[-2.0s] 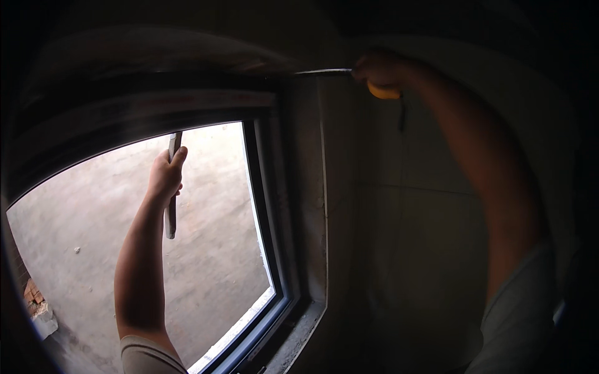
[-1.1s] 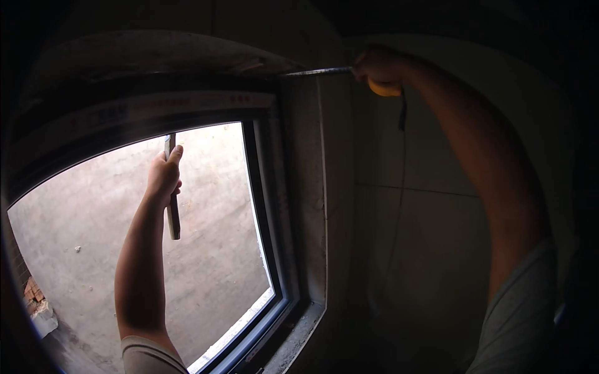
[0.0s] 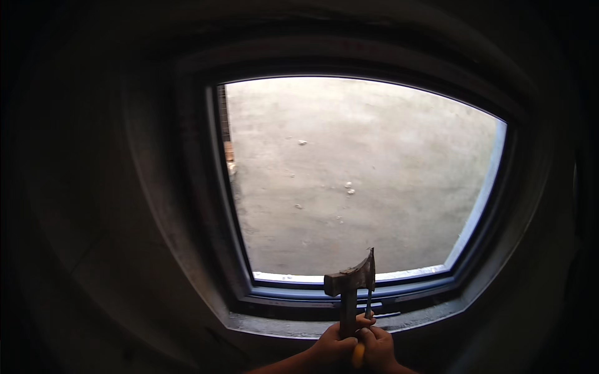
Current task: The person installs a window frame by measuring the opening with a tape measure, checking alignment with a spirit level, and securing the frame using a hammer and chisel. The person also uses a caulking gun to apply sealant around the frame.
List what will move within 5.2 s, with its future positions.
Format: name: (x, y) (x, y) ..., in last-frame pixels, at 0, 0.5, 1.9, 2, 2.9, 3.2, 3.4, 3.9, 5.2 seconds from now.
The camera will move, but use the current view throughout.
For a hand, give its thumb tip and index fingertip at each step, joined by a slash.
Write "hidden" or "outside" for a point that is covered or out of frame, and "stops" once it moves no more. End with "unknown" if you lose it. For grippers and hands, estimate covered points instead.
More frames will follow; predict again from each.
steel hatchet with dark handle: (348, 304) (318, 311) (396, 275) (395, 274) (335, 242) (315, 232) (310, 222) (284, 175) (265, 122)
yellow tape measure: (358, 353) hidden outside outside (48, 71) hidden (53, 72) (53, 66) (106, 52)
left hand: (361, 338)/(374, 319) (328, 349)/(337, 325) (352, 359)/(341, 349) (350, 362)/(343, 353) (107, 21)/(89, 33) (109, 14)/(93, 25) (115, 29)/(95, 39) (119, 27)/(103, 37) (155, 28)/(147, 37)
right hand: (366, 329)/(361, 329) (332, 337)/(326, 338) (370, 329)/(368, 327) (371, 329)/(367, 326) (340, 270)/(338, 273) (318, 265)/(319, 259) (312, 259)/(312, 252) (280, 192)/(279, 195) (259, 112)/(257, 119)

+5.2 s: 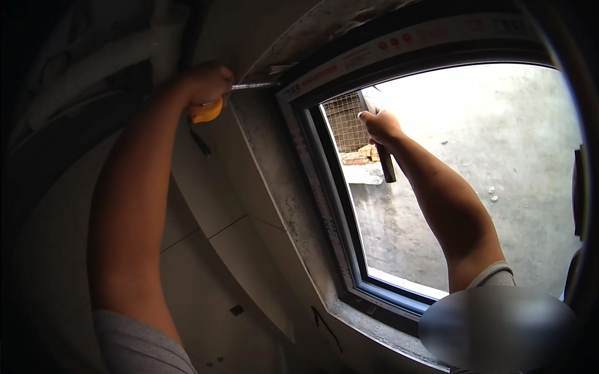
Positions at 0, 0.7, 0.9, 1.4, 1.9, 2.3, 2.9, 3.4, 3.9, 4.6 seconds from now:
steel hatchet with dark handle: (371, 122) (366, 122) (360, 123) (364, 122) (369, 123) (371, 125) (374, 123) (375, 121) (381, 125) (421, 182)
yellow tape measure: (206, 109) (207, 109) (205, 111) (204, 111) (207, 111) (205, 111) (205, 110) (206, 109) (205, 110) (269, 137)
left hand: (229, 86)/(231, 90) (230, 86)/(233, 89) (229, 86)/(232, 90) (226, 87)/(229, 93) (227, 88)/(229, 94) (229, 86)/(231, 90) (228, 86)/(231, 89) (227, 86)/(231, 89) (229, 84)/(230, 91) (273, 105)/(265, 75)
right hand: (360, 114)/(365, 120) (354, 116)/(359, 123) (346, 116)/(353, 122) (349, 115)/(353, 122) (356, 113)/(360, 122) (358, 115)/(363, 122) (361, 114)/(366, 121) (364, 112)/(369, 118) (367, 116)/(374, 127) (417, 198)/(423, 208)

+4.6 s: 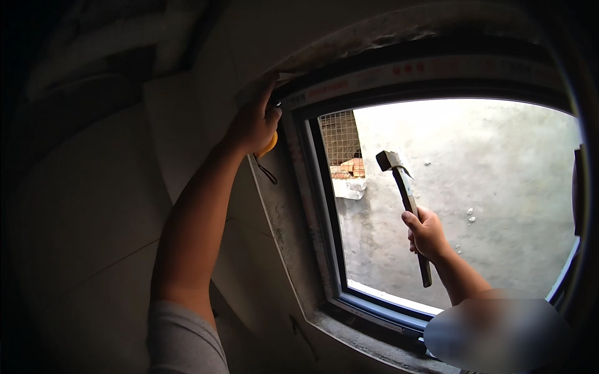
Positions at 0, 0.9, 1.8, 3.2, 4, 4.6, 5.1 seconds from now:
steel hatchet with dark handle: (408, 199) (432, 237) (362, 191) (456, 282) hidden hidden hidden
yellow tape measure: (268, 143) (271, 135) (283, 187) (308, 366) outside outside hidden
left hand: (276, 111)/(273, 81) (279, 102)/(280, 84) (288, 152)/(289, 135) (321, 346)/(330, 342) outside outside outside
right hand: (404, 214)/(408, 224) (434, 271)/(438, 270) (393, 217)/(391, 184) (449, 325)/(452, 308) unknown

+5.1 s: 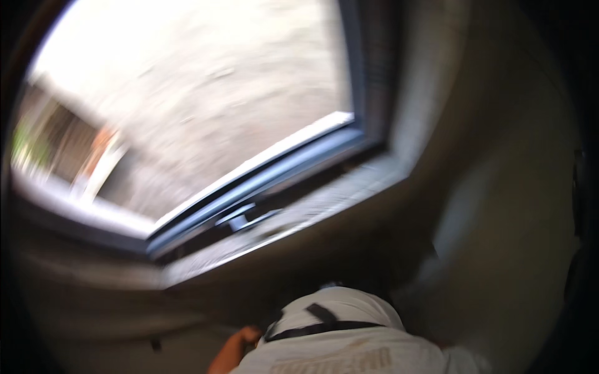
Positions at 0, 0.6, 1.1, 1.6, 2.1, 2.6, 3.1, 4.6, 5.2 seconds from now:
steel hatchet with dark handle: hidden (405, 329) (391, 344) (391, 346) hidden hidden hidden hidden hidden
yellow tape measure: hidden hidden hidden (247, 260) (271, 264) (249, 242) (272, 252) (330, 332) (284, 339)
left hand: (265, 327)/(266, 329) (274, 296)/(272, 296) (266, 283)/(263, 280) (292, 269)/(293, 262) (299, 273)/(301, 264) (265, 266)/(266, 248) (263, 289)/(264, 276) (296, 354)/(302, 349) (312, 355)/(320, 354)
right hand: (411, 302)/(412, 301) (393, 341)/(394, 341) (379, 348)/(379, 351) (380, 356)/(378, 358) (395, 345)/(395, 346) (391, 354)/(391, 356) (379, 313)/(384, 311) (255, 253)/(231, 244) (257, 250)/(235, 239)

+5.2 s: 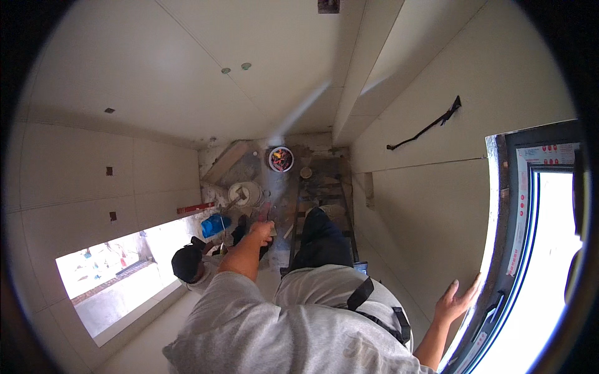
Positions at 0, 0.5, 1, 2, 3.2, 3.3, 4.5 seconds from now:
left hand: (272, 222)/(269, 228) (296, 194)/(291, 195) (445, 219)/(446, 212) (438, 221)/(432, 211) (257, 194)/(257, 191) (257, 196)/(256, 192) (243, 200)/(243, 202)
right hand: (459, 285)/(481, 274) (451, 293)/(473, 281) (452, 287)/(469, 278) (456, 282)/(471, 276) (456, 293)/(478, 284) stops

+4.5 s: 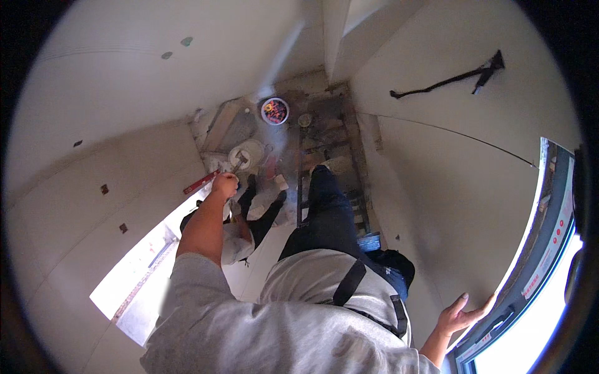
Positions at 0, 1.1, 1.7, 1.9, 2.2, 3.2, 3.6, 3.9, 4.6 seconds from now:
yellow tape measure: (270, 108) (270, 108) (270, 108) (270, 108) (270, 108) (270, 108) (270, 108) (270, 108) (288, 162)
left hand: (236, 179)/(237, 180) (277, 163)/(277, 165) (290, 190)/(289, 194) (294, 180)/(293, 185) (298, 165)/(295, 168) (294, 172)/(291, 174) (305, 161)/(302, 166) (297, 153)/(284, 144) (299, 166)/(291, 155)
right hand: (471, 295)/(495, 294) (473, 295)/(497, 294) (483, 285)/(502, 289) (483, 286)/(501, 289) (475, 283)/(497, 288) (474, 285)/(497, 290) (484, 280)/(503, 287) stops

